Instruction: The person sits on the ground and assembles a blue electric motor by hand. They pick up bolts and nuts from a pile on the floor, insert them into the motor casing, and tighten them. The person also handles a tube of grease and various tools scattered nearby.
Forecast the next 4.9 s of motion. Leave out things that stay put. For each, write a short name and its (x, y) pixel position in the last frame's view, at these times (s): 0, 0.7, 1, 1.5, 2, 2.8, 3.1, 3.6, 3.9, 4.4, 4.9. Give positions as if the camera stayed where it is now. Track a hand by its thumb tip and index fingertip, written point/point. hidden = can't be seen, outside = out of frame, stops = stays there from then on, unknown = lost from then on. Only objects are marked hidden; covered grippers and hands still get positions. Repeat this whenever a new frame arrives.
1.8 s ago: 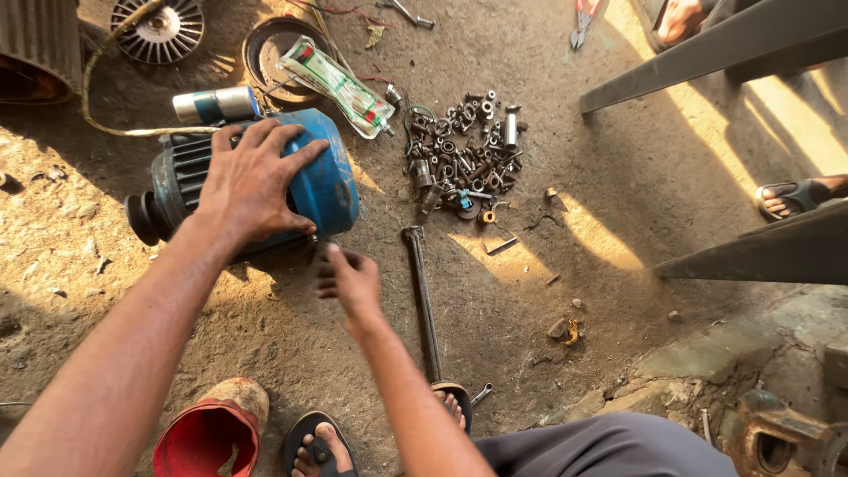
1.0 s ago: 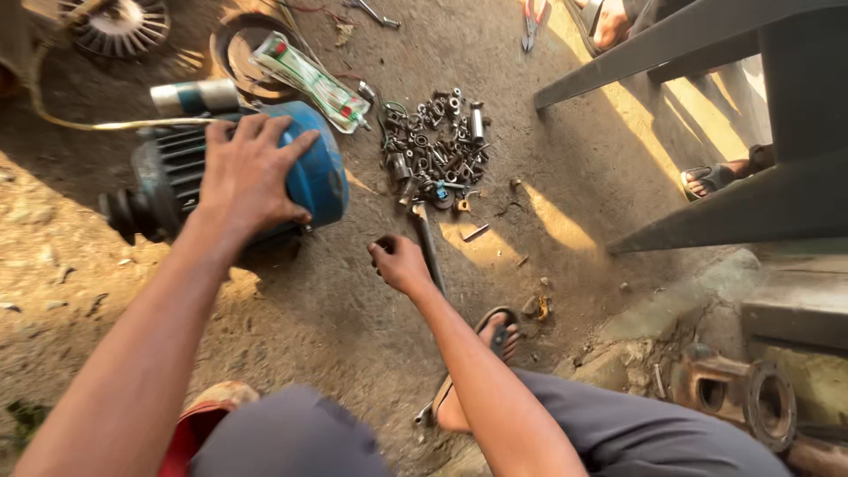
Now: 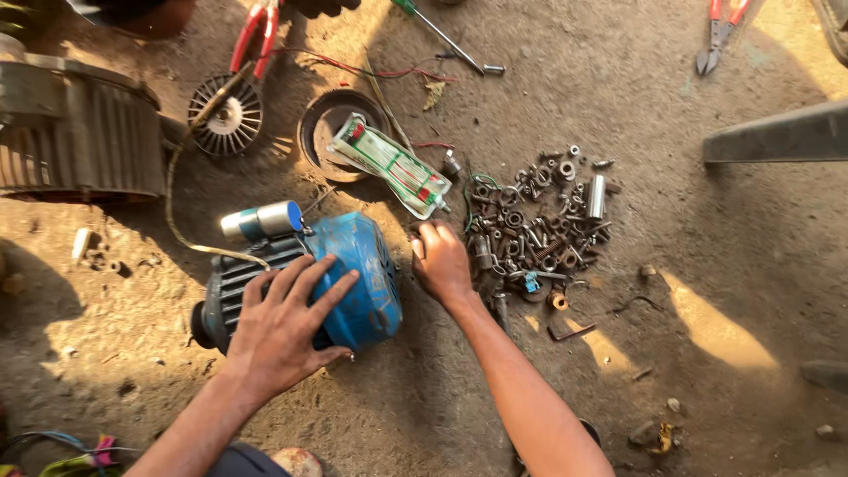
dark finned electric motor: (258, 294) (254, 289) (257, 289) (257, 293) (257, 287) (267, 290) (269, 294) (281, 292) stops
green and white grease tube: (391, 166) (383, 157) (383, 153) (378, 142) stops
left hand: (347, 361)/(358, 269) (343, 358)/(344, 273) (341, 358)/(343, 276) (347, 359)/(351, 275) (346, 358)/(347, 270) (351, 351)/(366, 262) (357, 348)/(373, 259) (369, 344)/(385, 255) stops
right hand: (418, 239)/(420, 228) (388, 243)/(384, 206) (417, 235)/(422, 186) (514, 245)/(539, 214) (512, 258)/(535, 236) (309, 212)/(317, 205) (326, 202)/(327, 202) (339, 193)/(344, 195) (341, 194)/(348, 196) (341, 193)/(352, 195) (321, 206)/(333, 195)

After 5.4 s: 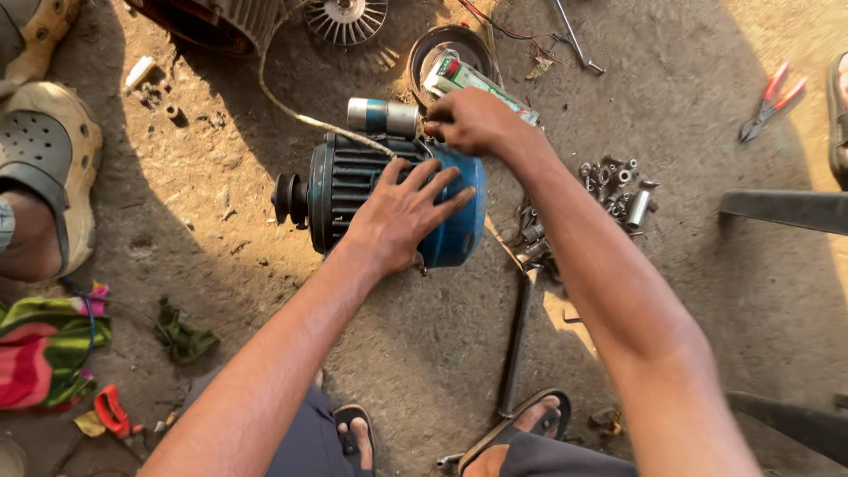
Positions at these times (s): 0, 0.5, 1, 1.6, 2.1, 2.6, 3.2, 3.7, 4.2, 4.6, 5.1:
dark finned electric motor: (360, 192) (360, 190) (358, 192) (353, 195) (369, 236) stops
blue motor fan cover: (454, 205) (455, 201) (455, 203) (458, 217) (454, 238) stops
thin black hex key: hidden hidden hidden (451, 282) (438, 273) (436, 266) (436, 265) (438, 261) (429, 263) hidden hidden
left hand: (417, 269)/(473, 189) (414, 267)/(472, 190) (411, 264)/(470, 188) (416, 257)/(472, 183) (420, 299)/(415, 282) (424, 293)/(424, 282) (432, 290)/(428, 283) (425, 291)/(432, 289) (411, 281)/(401, 291) (427, 274)/(408, 279) (423, 265)/(424, 270)
right hand: (420, 127)/(423, 121) (457, 127)/(435, 120) (449, 105)/(440, 92) (445, 283)/(444, 277) (432, 285)/(437, 283) (431, 277)/(433, 279) (431, 277)/(431, 281) (433, 272)/(432, 278) (442, 262)/(437, 264) (442, 259)/(424, 257) (432, 268)/(418, 264)

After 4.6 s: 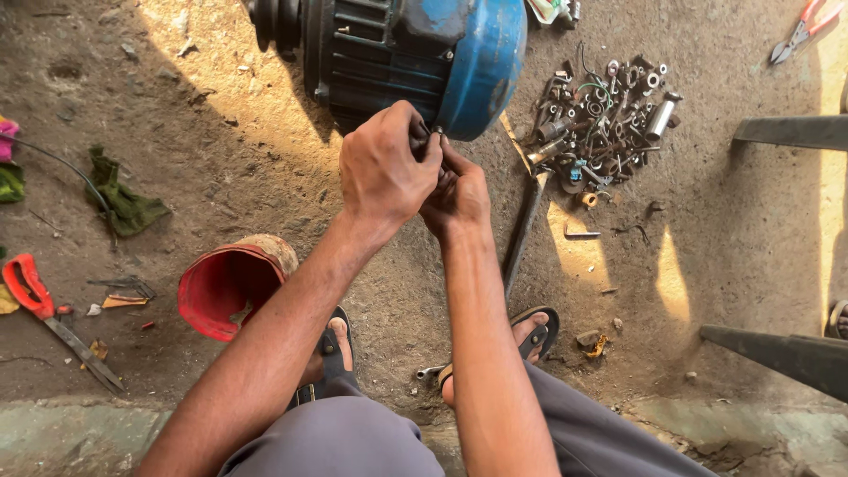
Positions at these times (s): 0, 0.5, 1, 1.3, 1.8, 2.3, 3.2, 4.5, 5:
thin black hex key: hidden hidden hidden (377, 224) (360, 206) stops
small silver bolt: (439, 131) hidden hidden hidden hidden hidden (389, 197) (361, 220) (353, 231)
left hand: (438, 135)/(415, 138) (431, 131)/(433, 134) (379, 222)/(387, 212) (369, 225)/(373, 216) (317, 152)/(322, 146) (322, 169)/(346, 150) (376, 189)/(378, 184) (355, 229)/(356, 221) (341, 237)/(343, 228)
right hand: (448, 137)/(428, 132) (433, 154)/(417, 148) (439, 188)/(436, 187) (420, 169)/(421, 157) (410, 178)/(408, 169) (388, 198)/(388, 182) (390, 198)/(390, 203) (413, 163)/(429, 146) (422, 156)/(418, 135)

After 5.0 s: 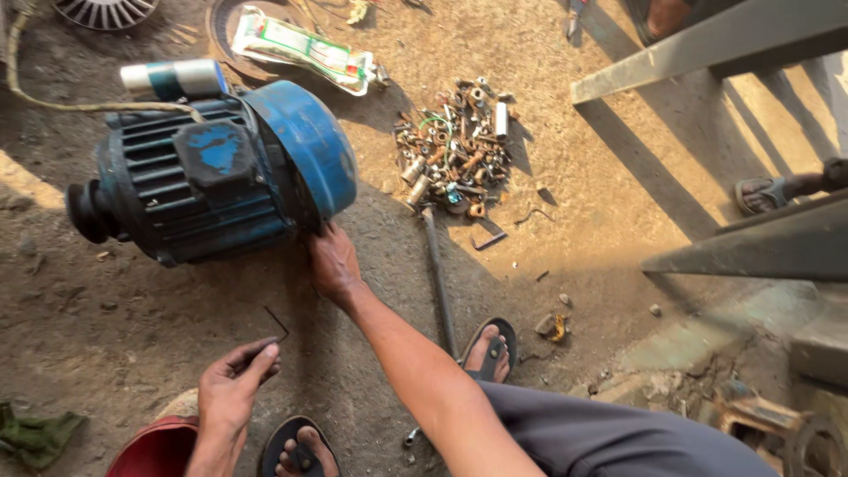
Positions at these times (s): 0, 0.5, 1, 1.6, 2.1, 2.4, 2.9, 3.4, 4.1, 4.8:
small silver bolt: (277, 343) (281, 346) (303, 338) (306, 345) (310, 337) (311, 329) (294, 315) (280, 319) (270, 326) (297, 286)
left hand: (272, 352)/(272, 341) (274, 351)/(275, 345) (298, 338)/(299, 334) (302, 348)/(302, 345) (307, 340)/(306, 336) (309, 332)/(309, 328) (285, 323)/(294, 317) (272, 324)/(275, 321) (268, 338)/(263, 320) (283, 288)/(295, 284)
right hand: (310, 246)/(297, 230) (315, 245)/(298, 230) (402, 215)/(398, 211) (402, 136)/(396, 127) (389, 125)/(393, 125) (387, 132)/(393, 122) (373, 227)/(376, 217) (288, 319)/(282, 311) (276, 337)/(274, 326) (302, 295)/(296, 287)

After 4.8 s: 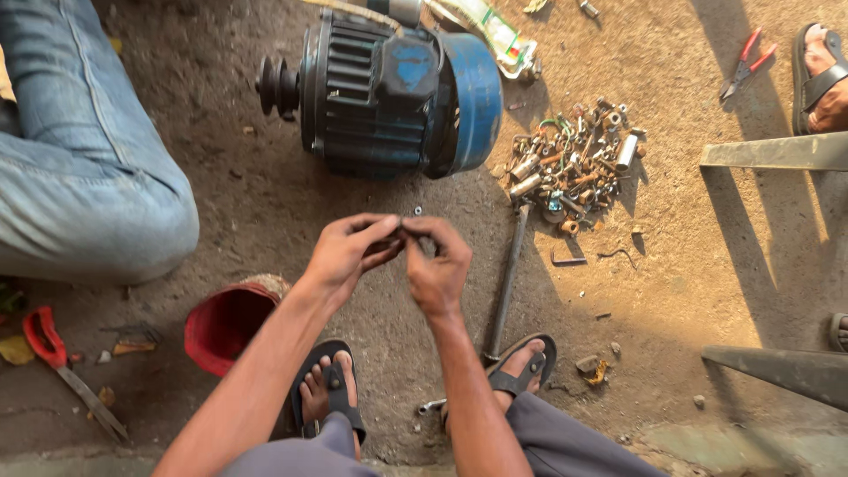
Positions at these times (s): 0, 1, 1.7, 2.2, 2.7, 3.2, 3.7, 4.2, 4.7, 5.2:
blue motor fan cover: (473, 103) (464, 112) (456, 145) (456, 147) (453, 147) (454, 145) (454, 137) (458, 116) stops
small silver bolt: (400, 224) (416, 194) (428, 185) (422, 186) (425, 185) (423, 187) (426, 186) (429, 188) stops
left hand: (386, 221)/(395, 222) (411, 198)/(411, 199) (422, 185)/(420, 186) (414, 186)/(414, 184) (415, 186)/(416, 186) (414, 186)/(416, 188) (414, 184)/(414, 178) (413, 190)/(415, 177) (413, 198)/(416, 185) (412, 198)/(416, 185)
right hand: (403, 232)/(403, 223) (454, 170)/(485, 151) (454, 170)/(488, 152) (453, 164)/(483, 156) (446, 172)/(482, 156) (426, 197)/(482, 162) stops

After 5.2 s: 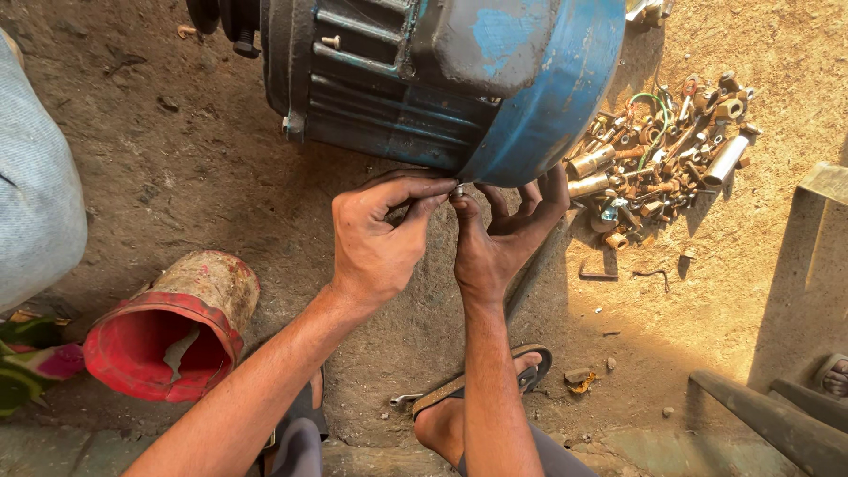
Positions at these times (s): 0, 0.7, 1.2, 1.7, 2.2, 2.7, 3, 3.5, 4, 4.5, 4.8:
blue motor fan cover: (554, 95) (556, 94) (550, 103) (550, 101) (556, 96) (556, 103) (554, 108) (554, 98) (552, 79) (550, 83) (538, 60)
small silver bolt: (458, 191) (460, 191) (457, 188) (460, 187) (465, 186) (466, 187) (463, 188) (463, 185) (461, 182) (457, 177) (454, 172)
left hand: (436, 196)/(448, 179) (433, 211)/(449, 181) (437, 204)/(446, 182) (433, 201)/(446, 180) (429, 223)/(449, 180) (425, 235)/(451, 181) (431, 223)/(446, 178) (439, 185)/(441, 174) (436, 179)/(440, 171) (436, 181)/(442, 169) (435, 186)/(441, 170)
right hand: (457, 196)/(556, 161) (457, 196)/(555, 160) (452, 197)/(551, 163) (455, 197)/(553, 162) (459, 194)/(556, 159) (463, 192)/(555, 162) (460, 194)/(553, 163) (462, 191)/(555, 159) (465, 188)/(552, 151) (457, 184)/(546, 155) (447, 174)/(509, 160)

